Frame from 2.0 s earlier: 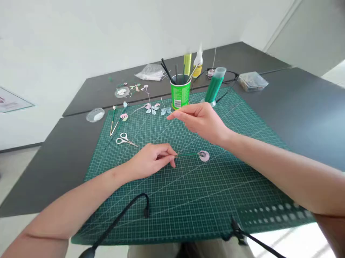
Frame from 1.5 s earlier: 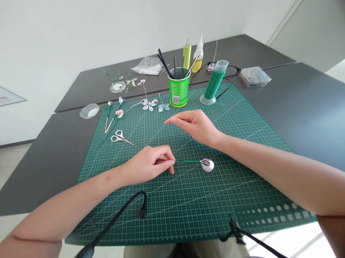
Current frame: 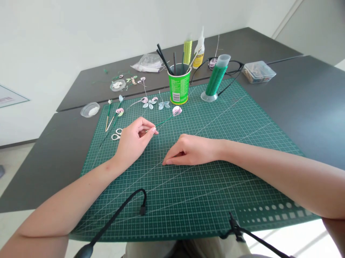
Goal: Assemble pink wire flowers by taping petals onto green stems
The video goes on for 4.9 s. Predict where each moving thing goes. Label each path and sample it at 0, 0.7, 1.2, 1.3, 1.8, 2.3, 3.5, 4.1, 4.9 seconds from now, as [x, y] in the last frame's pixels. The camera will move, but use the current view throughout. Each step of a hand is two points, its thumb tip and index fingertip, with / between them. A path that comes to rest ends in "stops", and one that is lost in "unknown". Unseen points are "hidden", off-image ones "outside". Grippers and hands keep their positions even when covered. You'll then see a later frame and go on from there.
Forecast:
pink wire flower with green stem: [177, 111] [193, 142] [199, 149] [200, 150] [202, 141] [189, 113] [179, 106] [183, 109] [180, 105]
left hand: [156, 129]/[153, 131] [164, 143]/[164, 146] [167, 148]/[166, 152] [167, 148]/[166, 152] [165, 144]/[168, 147] [159, 132]/[162, 126] [166, 132]/[161, 129] [167, 134]/[162, 133] [167, 132]/[161, 137]
right hand: [166, 164]/[164, 168] [169, 124]/[174, 143] [172, 112]/[162, 124] [172, 110]/[164, 126] [173, 105]/[163, 125] [169, 114]/[175, 135] [169, 135]/[157, 124] [160, 132]/[167, 131] [163, 130]/[169, 133]

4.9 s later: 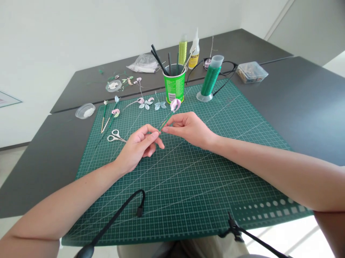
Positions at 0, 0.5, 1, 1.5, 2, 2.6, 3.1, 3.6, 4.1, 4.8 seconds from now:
pink wire flower with green stem: [175, 105] [187, 118] [180, 109] [181, 113] [180, 118] [186, 131] [194, 147] [196, 147] [184, 120] [179, 127]
left hand: [162, 132]/[156, 138] [166, 135]/[162, 144] [163, 134]/[158, 139] [158, 133]/[155, 136] [159, 134]/[155, 136] [161, 141]/[160, 147] [163, 149]/[164, 153] [165, 148]/[164, 151] [156, 133]/[154, 135] [158, 135]/[156, 138]
right hand: [159, 131]/[164, 134] [158, 130]/[161, 132] [158, 134]/[162, 133] [157, 136]/[162, 138] [160, 139]/[156, 142] [165, 122]/[159, 122] [164, 119]/[160, 118] [164, 126]/[162, 126] [167, 135]/[165, 136] [167, 159]/[157, 162]

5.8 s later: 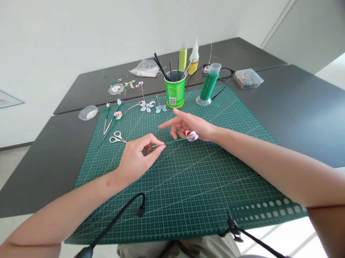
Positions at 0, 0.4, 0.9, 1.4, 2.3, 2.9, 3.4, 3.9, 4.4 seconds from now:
pink wire flower with green stem: [191, 136] [194, 137] [188, 124] [174, 110] [175, 115] stops
left hand: [162, 146]/[162, 150] [163, 146]/[163, 148] [161, 142]/[159, 144] [151, 130]/[153, 130] [161, 134]/[159, 137] stops
right hand: [169, 109]/[158, 130] [170, 108]/[158, 131] [170, 110]/[159, 132] [167, 117]/[161, 137] [160, 134]/[156, 132] [170, 120]/[173, 113] [169, 127]/[163, 111] [161, 139]/[151, 124] [159, 131]/[155, 129]

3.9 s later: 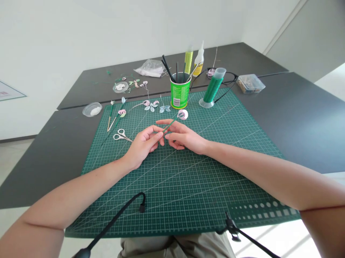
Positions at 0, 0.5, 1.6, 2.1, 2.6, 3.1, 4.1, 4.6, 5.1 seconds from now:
pink wire flower with green stem: [182, 115] [182, 114] [183, 120] [196, 145] [201, 144] [204, 146] [198, 149] [202, 147] [204, 143]
left hand: [166, 133]/[164, 135] [166, 133]/[164, 134] [162, 135]/[162, 136] [167, 151]/[168, 155] [166, 152]/[170, 155] [166, 149]/[169, 152] [170, 151]/[170, 157] [171, 151]/[170, 154] [171, 148]/[169, 152]
right hand: [166, 138]/[156, 123] [164, 131]/[160, 128] [165, 141]/[164, 146] [169, 126]/[166, 129] [168, 129]/[166, 132] [167, 130]/[167, 133] [171, 123]/[168, 124] [170, 125]/[168, 128] [168, 130]/[167, 134]

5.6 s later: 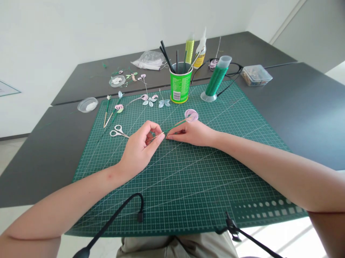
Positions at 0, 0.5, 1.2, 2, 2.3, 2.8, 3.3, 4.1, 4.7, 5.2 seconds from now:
pink wire flower with green stem: [191, 116] [179, 108] [172, 101] [177, 105] [177, 103] [179, 104] [177, 101] [173, 101] [170, 99] [173, 103]
left hand: [162, 134]/[159, 137] [159, 127]/[161, 129] [161, 126]/[163, 128] [166, 131]/[166, 132] [165, 130]/[165, 131] [164, 129]/[164, 130] [164, 128]/[162, 127] [159, 125]/[160, 127] [163, 128]/[160, 126] [164, 130]/[160, 127]
right hand: [168, 138]/[167, 141] [171, 141]/[173, 145] [175, 115]/[175, 115] [163, 136]/[156, 122] [161, 136]/[156, 122] [164, 130]/[160, 126] [165, 130]/[160, 130] [169, 130]/[160, 135] [169, 129]/[161, 136] [169, 131]/[163, 139]

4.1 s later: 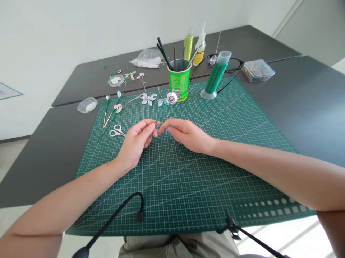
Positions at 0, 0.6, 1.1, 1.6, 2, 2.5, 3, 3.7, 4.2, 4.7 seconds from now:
pink wire flower with green stem: [171, 99] [168, 97] [171, 102] [172, 101] [175, 104] [178, 108] [188, 122] [204, 143] [205, 139] [205, 134]
left hand: [158, 124]/[159, 127] [162, 127]/[158, 125] [162, 129]/[158, 126] [160, 126]/[159, 134] [162, 128]/[160, 131] [163, 131]/[162, 129] [168, 146]/[169, 150] [171, 150]/[170, 154] [169, 146]/[170, 151] [170, 145]/[170, 148]
right hand: [167, 128]/[159, 135] [168, 128]/[160, 135] [168, 130]/[162, 138] [168, 131]/[163, 138] [168, 130]/[162, 138] [170, 136]/[162, 143] [173, 126]/[162, 133] [176, 121]/[165, 127] [175, 121]/[164, 124] [173, 123]/[164, 127]

